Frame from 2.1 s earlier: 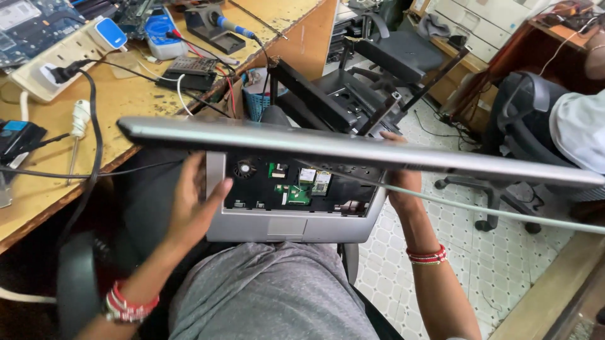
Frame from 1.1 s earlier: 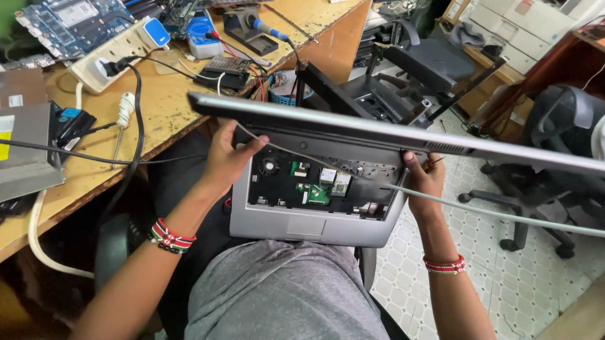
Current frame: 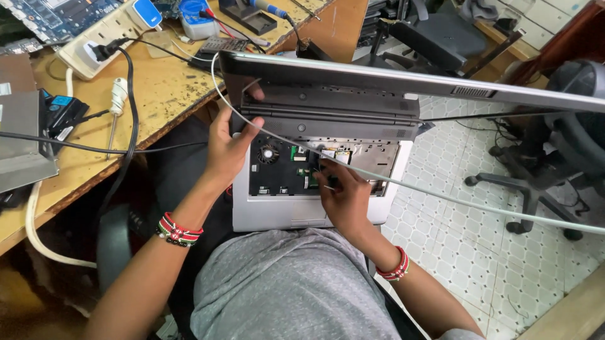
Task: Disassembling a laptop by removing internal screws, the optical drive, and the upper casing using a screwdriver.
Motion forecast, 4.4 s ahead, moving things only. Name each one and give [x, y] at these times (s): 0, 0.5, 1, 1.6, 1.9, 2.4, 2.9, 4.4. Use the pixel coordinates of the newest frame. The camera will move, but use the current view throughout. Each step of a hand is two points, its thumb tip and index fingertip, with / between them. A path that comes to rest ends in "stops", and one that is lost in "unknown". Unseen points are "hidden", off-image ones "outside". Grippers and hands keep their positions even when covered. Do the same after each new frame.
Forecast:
right hand: [317, 173]/[319, 164] [323, 172]/[316, 166] [317, 173]/[314, 159] [330, 168]/[327, 161] [328, 168]/[322, 164] [319, 169]/[312, 164] stops

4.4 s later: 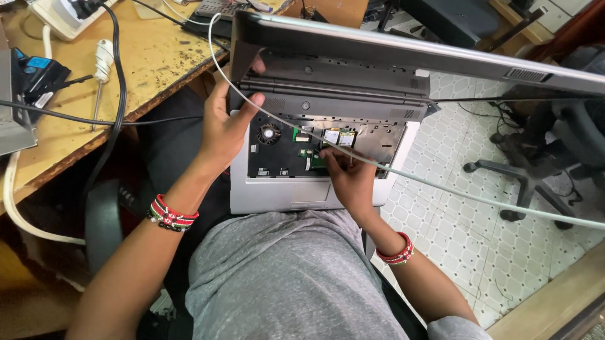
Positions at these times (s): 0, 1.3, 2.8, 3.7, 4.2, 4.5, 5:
left hand: [260, 95]/[261, 72] [259, 96]/[258, 70] [257, 95]/[259, 73] [253, 92]/[253, 70] [255, 92]/[253, 71] [253, 89]/[245, 69] [254, 90]/[247, 70]
right hand: [322, 152]/[321, 156] [323, 165]/[319, 156] [316, 155]/[314, 156] [325, 154]/[314, 150] [321, 152]/[329, 161] [331, 158]/[316, 151] [327, 154]/[314, 149]

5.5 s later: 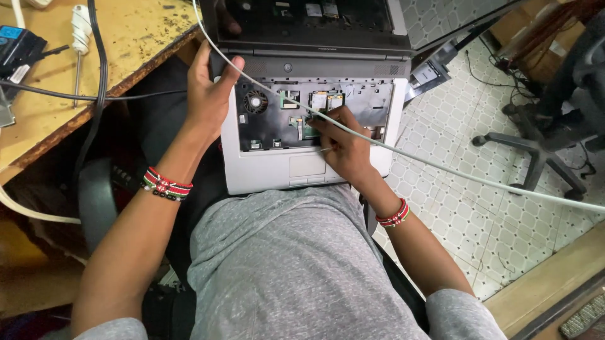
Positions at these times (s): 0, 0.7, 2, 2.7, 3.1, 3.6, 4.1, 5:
red and yellow screwdriver: hidden hidden hidden [332, 132] [345, 142] [337, 133] [328, 140] [333, 138]
right hand: [329, 126]/[310, 123] [316, 126]/[311, 124] [315, 138]/[309, 124] [321, 128]/[323, 102] [342, 135]/[338, 114] [313, 128]/[324, 128] [308, 133]/[315, 135] [312, 131]/[319, 135]

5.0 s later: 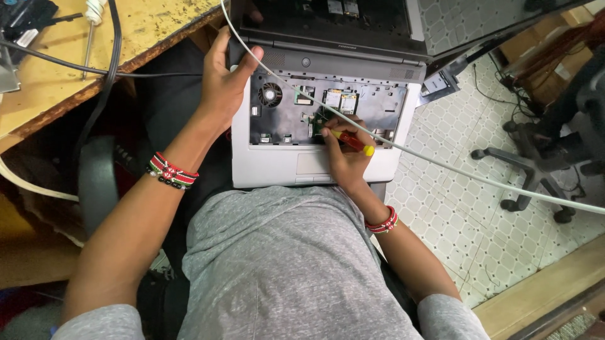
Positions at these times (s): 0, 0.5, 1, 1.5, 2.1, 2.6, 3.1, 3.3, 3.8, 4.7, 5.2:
red and yellow screwdriver: [345, 138] [344, 138] [344, 138] [345, 136] [340, 139] [344, 137] [345, 136] [345, 133] [380, 98] [379, 79] [384, 76]
right hand: [324, 129]/[331, 133] [324, 129]/[331, 135] [324, 130]/[329, 133] [325, 129]/[333, 133] [319, 130]/[326, 132] [325, 129]/[330, 132] [324, 128]/[329, 130] [324, 126]/[328, 129] [359, 93]/[369, 92] [354, 82]/[366, 83] [360, 81]/[373, 83]

